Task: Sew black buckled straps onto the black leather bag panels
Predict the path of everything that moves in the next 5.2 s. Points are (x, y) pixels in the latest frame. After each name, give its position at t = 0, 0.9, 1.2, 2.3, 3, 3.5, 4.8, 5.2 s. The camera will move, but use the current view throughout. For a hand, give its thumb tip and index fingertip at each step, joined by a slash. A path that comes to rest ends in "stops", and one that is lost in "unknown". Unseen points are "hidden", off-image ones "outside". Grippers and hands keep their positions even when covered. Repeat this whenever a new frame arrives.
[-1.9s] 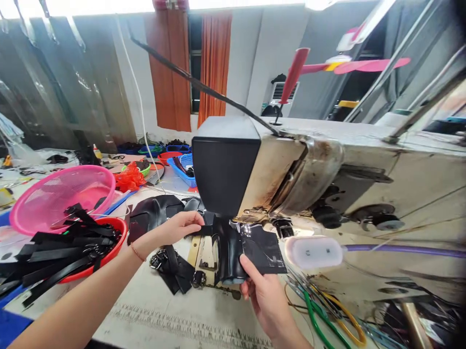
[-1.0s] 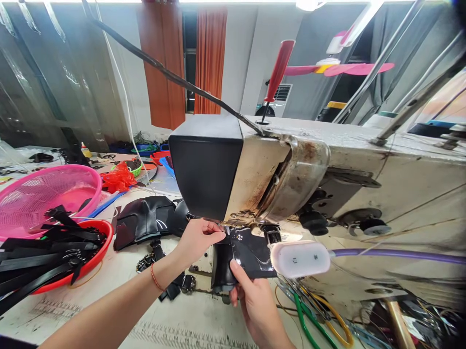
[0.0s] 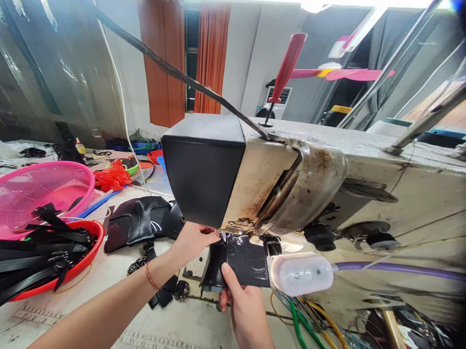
black leather bag panel: (233, 262) (226, 254) (225, 254) (228, 249) (226, 241) (219, 241) (207, 242) (185, 261)
black buckled strap: (215, 238) hidden hidden hidden hidden hidden hidden (172, 276)
left hand: (223, 235)/(227, 231) (202, 268)/(216, 262) (208, 267)/(217, 271) (213, 263)/(220, 267) (216, 251)/(219, 254) (216, 243)/(221, 247) (194, 224)/(184, 215) (181, 230)/(167, 215)
right hand: (223, 262)/(220, 286) (226, 272)/(222, 282) (223, 274)/(218, 289) (220, 259)/(219, 281) (226, 248)/(226, 261) (233, 258)/(231, 263) (255, 260)/(263, 254) (214, 269)/(213, 276)

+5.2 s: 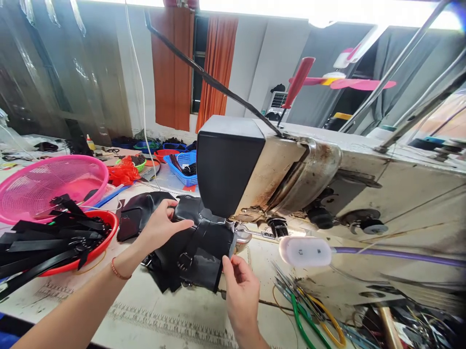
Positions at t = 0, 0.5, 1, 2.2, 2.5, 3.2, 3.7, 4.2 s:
black leather bag panel: (197, 247) (202, 257) (211, 260) (215, 254) (218, 270) (232, 286) (244, 279) (245, 275)
black buckled strap: (186, 260) (194, 268) hidden hidden hidden hidden hidden hidden
left hand: (193, 220)/(179, 206) (202, 235)/(183, 205) (203, 301)/(225, 247) (213, 283)/(228, 234) (230, 301)/(230, 235) (242, 300)/(233, 237) outside/(237, 251) (246, 332)/(237, 250)
right hand: (224, 255)/(222, 262) (232, 246)/(228, 255) (232, 248)/(228, 252) (231, 247)/(232, 236) (232, 254)/(224, 243) (245, 257)/(239, 251) (253, 248)/(246, 252) (261, 269)/(250, 259)

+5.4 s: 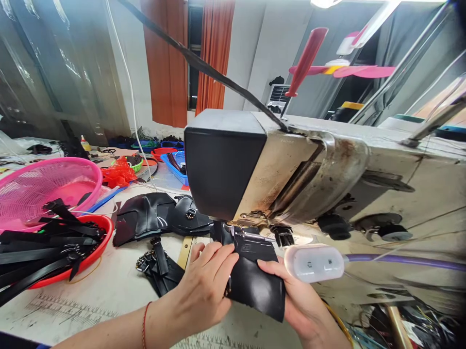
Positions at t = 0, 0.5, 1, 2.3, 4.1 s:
black leather bag panel: (244, 269) (240, 260) (237, 253) (232, 239) hidden
left hand: (224, 283)/(238, 256) (215, 262)/(237, 245) (214, 239)/(232, 238) (225, 250)/(228, 249) unknown
right hand: (257, 259)/(249, 251) (259, 251)/(255, 239) unknown

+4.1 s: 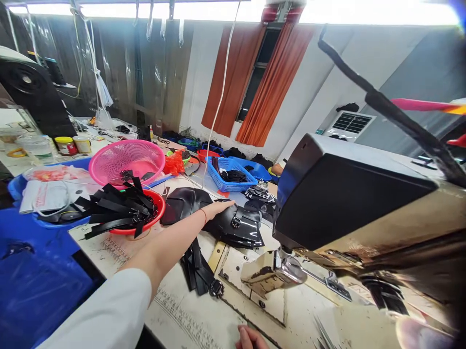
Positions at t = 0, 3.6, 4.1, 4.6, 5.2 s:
black leather bag panel: (184, 204) (211, 191) outside outside outside
stack of black leather panels: (177, 211) (202, 206) outside outside outside

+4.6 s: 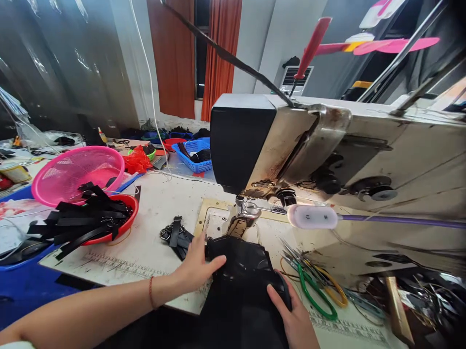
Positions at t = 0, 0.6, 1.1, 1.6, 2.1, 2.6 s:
black leather bag panel: (240, 276) (243, 274) (248, 276) (250, 257) (253, 253) (250, 248)
left hand: (226, 253)/(213, 233) (232, 247)/(227, 239) (236, 239)/(237, 230) (247, 217)/(244, 213) (247, 212)/(245, 209) (247, 211)/(245, 207)

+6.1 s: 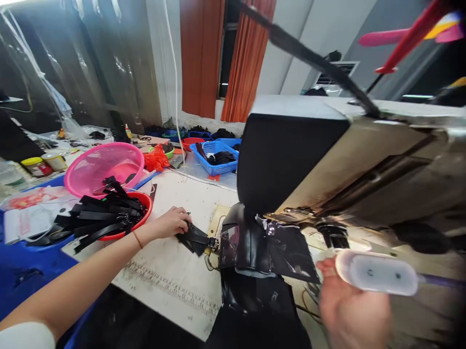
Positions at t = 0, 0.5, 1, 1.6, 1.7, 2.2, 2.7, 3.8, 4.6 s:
black leather bag panel: (262, 248) (272, 251) (270, 250) (270, 252) (270, 253) (269, 251) (268, 248) (269, 238) (267, 235)
black buckled strap: (191, 231) (253, 229) (255, 227) (254, 227) (254, 227) (251, 226) (250, 222) hidden hidden
left hand: (185, 229)/(187, 233) (258, 229)/(260, 229) (265, 227)/(262, 227) (265, 228)/(262, 229) (265, 227)/(262, 229) (264, 228)/(265, 230) (263, 227)/(267, 226) (254, 246)/(264, 249) (253, 242)/(260, 247)
right hand: (368, 253)/(360, 261) (272, 251)/(267, 264) (273, 253)/(268, 261) (274, 254)/(269, 260) (274, 254)/(269, 259) (272, 253)/(267, 264) (269, 249)/(266, 262) (267, 242)/(259, 264) (265, 241)/(262, 255)

